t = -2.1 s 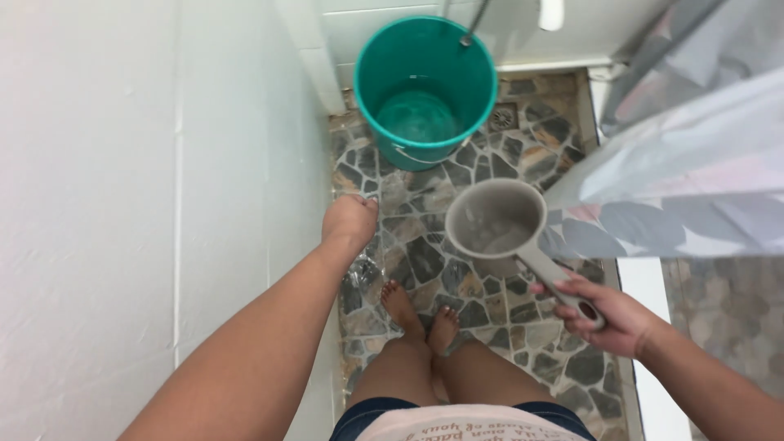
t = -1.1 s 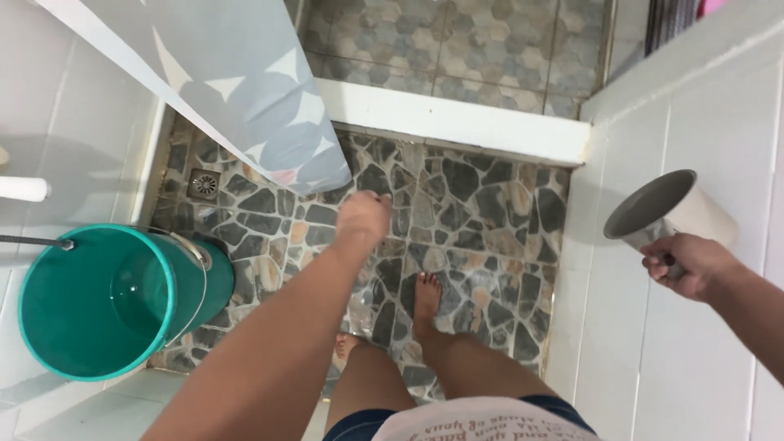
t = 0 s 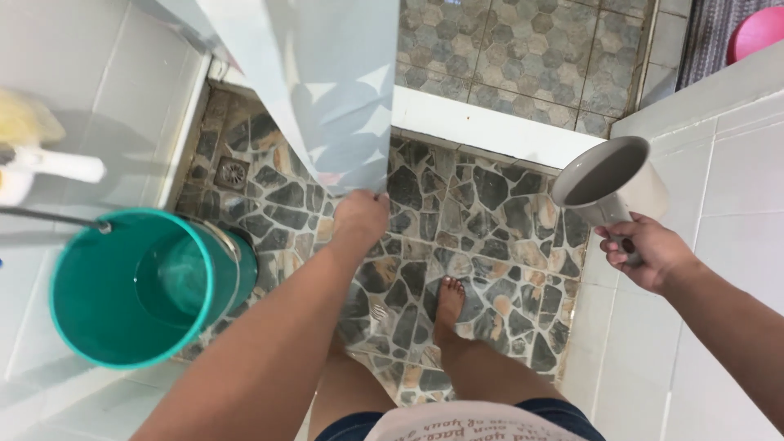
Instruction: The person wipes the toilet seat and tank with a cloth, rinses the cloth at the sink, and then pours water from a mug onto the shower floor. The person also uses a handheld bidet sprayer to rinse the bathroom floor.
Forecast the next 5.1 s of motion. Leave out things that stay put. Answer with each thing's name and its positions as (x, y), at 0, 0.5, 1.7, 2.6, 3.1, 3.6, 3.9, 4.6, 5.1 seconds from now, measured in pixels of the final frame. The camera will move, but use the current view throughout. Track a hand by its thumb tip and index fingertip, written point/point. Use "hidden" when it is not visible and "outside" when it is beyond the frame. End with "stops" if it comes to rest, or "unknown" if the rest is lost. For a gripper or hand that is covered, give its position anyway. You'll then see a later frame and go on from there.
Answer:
gray plastic water dipper mug: (610, 186) (405, 230) (184, 259) (110, 297) (147, 189) (173, 142) (250, 158) (556, 199) (719, 201)
left hand: (382, 198)/(378, 213) (253, 227)/(256, 244) (137, 300)/(152, 307) (91, 321)/(110, 325) (97, 236)/(121, 247) (176, 162)/(192, 179) (235, 153)/(242, 174) (440, 168)/(429, 182) (577, 131)/(558, 145)
right hand: (609, 232)/(616, 222) (435, 253)/(432, 259) (215, 281)/(222, 269) (185, 287)/(183, 284) (216, 207)/(213, 207) (246, 184)/(244, 182) (314, 224)/(311, 216) (608, 272)/(596, 266) (749, 269)/(750, 270)

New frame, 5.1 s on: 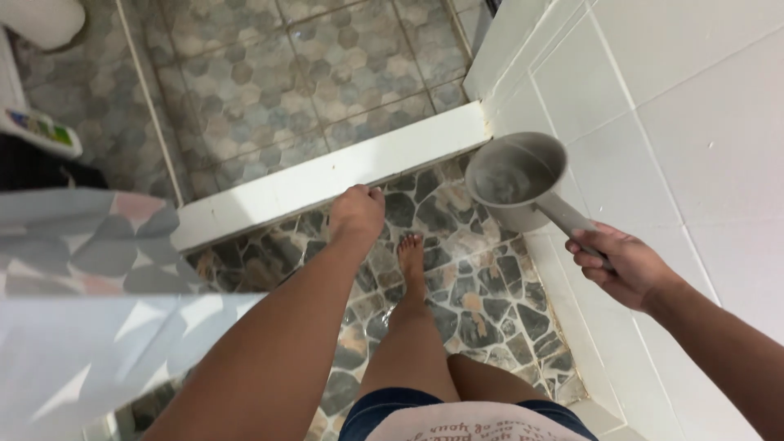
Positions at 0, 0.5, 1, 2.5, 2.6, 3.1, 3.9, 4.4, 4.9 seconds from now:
gray plastic water dipper mug: (521, 181) (547, 129) (550, 122) (505, 159) (521, 161) (464, 157) (478, 136) (423, 169) (397, 218)
left hand: (374, 186)/(372, 200) (406, 115)/(400, 140) (414, 127)/(412, 151) (384, 212)/(385, 224) (377, 209)/(383, 221) (350, 193)/(353, 205) (323, 196)/(328, 211) (308, 210)/(315, 220) (310, 271)/(317, 276)
right hand: (575, 233)/(577, 233) (597, 176)/(596, 176) (599, 158)/(598, 160) (574, 166)/(564, 169) (582, 164)/(580, 168) (497, 176)/(489, 173) (521, 132)/(518, 139) (431, 201)/(433, 193) (430, 189)/(433, 205)

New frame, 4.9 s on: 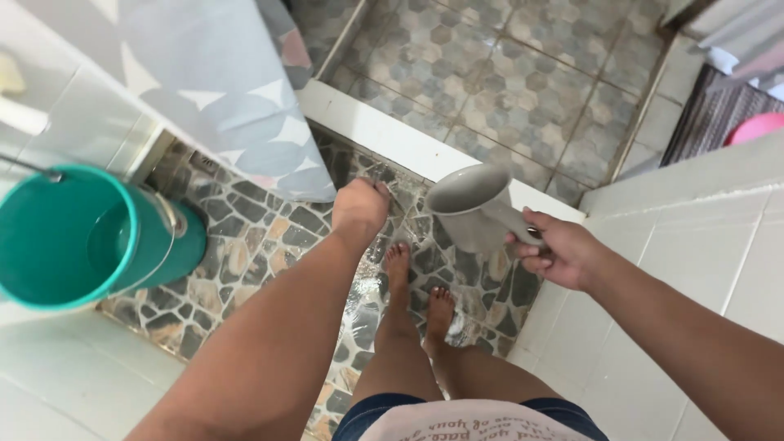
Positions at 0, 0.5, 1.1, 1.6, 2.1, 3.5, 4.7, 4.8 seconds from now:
gray plastic water dipper mug: (475, 209) (302, 253) (28, 284) outside outside hidden hidden hidden
left hand: (378, 186)/(375, 196) (252, 257)/(263, 262) (16, 321)/(51, 318) outside outside/(3, 247) (434, 131)/(424, 144) outside outside
right hand: (520, 211)/(509, 225) (347, 232)/(351, 253) (32, 271)/(58, 272) outside outside (510, 144)/(505, 145) outside outside

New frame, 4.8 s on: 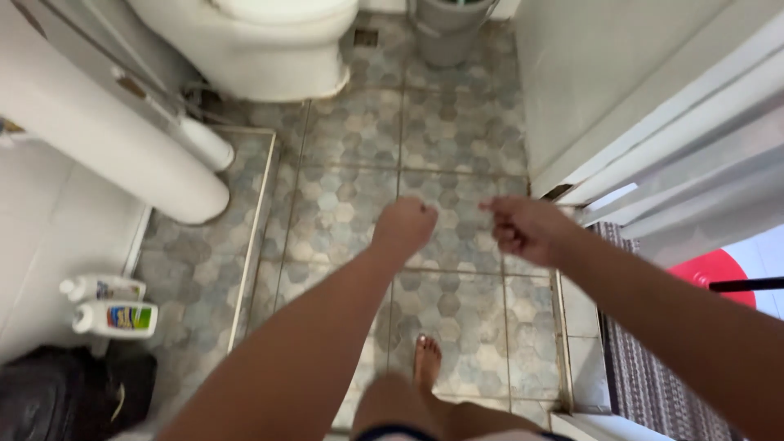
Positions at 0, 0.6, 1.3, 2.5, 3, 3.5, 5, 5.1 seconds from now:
left hand: (426, 213)/(421, 229) (361, 36)/(362, 53) outside outside/(9, 11) outside outside (267, 6)/(273, 94) (258, 31)/(264, 112)
right hand: (489, 208)/(492, 211) (413, 21)/(418, 21) outside outside outside outside (248, 37)/(260, 76) (239, 57)/(251, 92)

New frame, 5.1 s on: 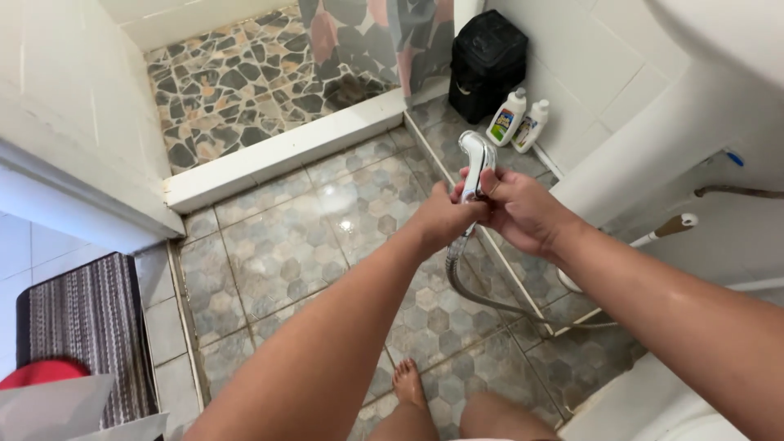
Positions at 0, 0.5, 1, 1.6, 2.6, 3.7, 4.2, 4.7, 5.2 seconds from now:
chrome handheld bidet sprayer: (477, 169) (452, 103) (458, 94) (441, 93) (434, 100) (314, 165) (268, 194) (252, 192) (246, 192)
left hand: (504, 213)/(459, 187) (471, 144)/(447, 155) (460, 129)/(456, 149) (446, 128)/(445, 147) (439, 128)/(441, 150) (336, 171)/(346, 192) (297, 197)/(308, 214) (283, 193)/(295, 212) (278, 192)/(290, 211)
right hand: (483, 164)/(464, 168) (457, 113)/(446, 127) (454, 107)/(450, 118) (435, 107)/(434, 118) (426, 112)/(429, 123) (314, 169)/(329, 176) (268, 194)/(285, 200) (256, 194)/(273, 199) (251, 194)/(269, 198)

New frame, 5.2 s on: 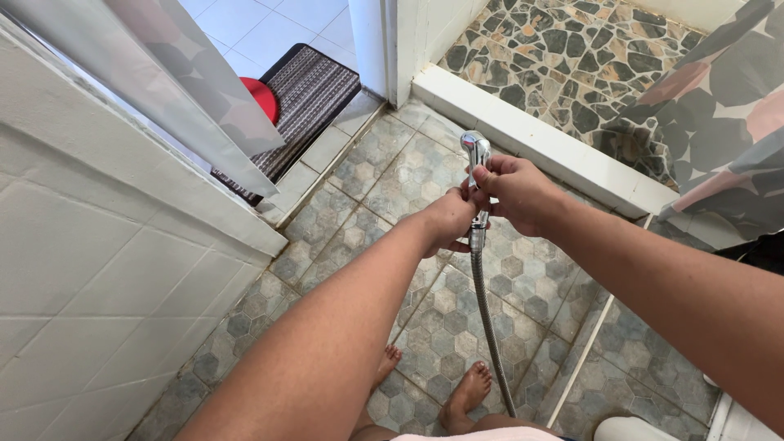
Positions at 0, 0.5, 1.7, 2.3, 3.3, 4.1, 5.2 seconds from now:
chrome handheld bidet sprayer: (477, 173) (469, 180) (466, 211) (453, 237) (499, 226) (586, 268) (571, 364)
left hand: (488, 184)/(475, 200) (484, 191)/(469, 207) (486, 232)/(479, 245) (478, 263)/(473, 266) (511, 245)/(493, 243) (600, 274)/(569, 281) (570, 384)/(556, 375)
right hand: (471, 163)/(477, 180) (464, 172)/(469, 186) (460, 205)/(469, 213) (447, 237)/(449, 243) (487, 223)/(491, 231) (580, 251)/(580, 268) (572, 345)/(564, 357)

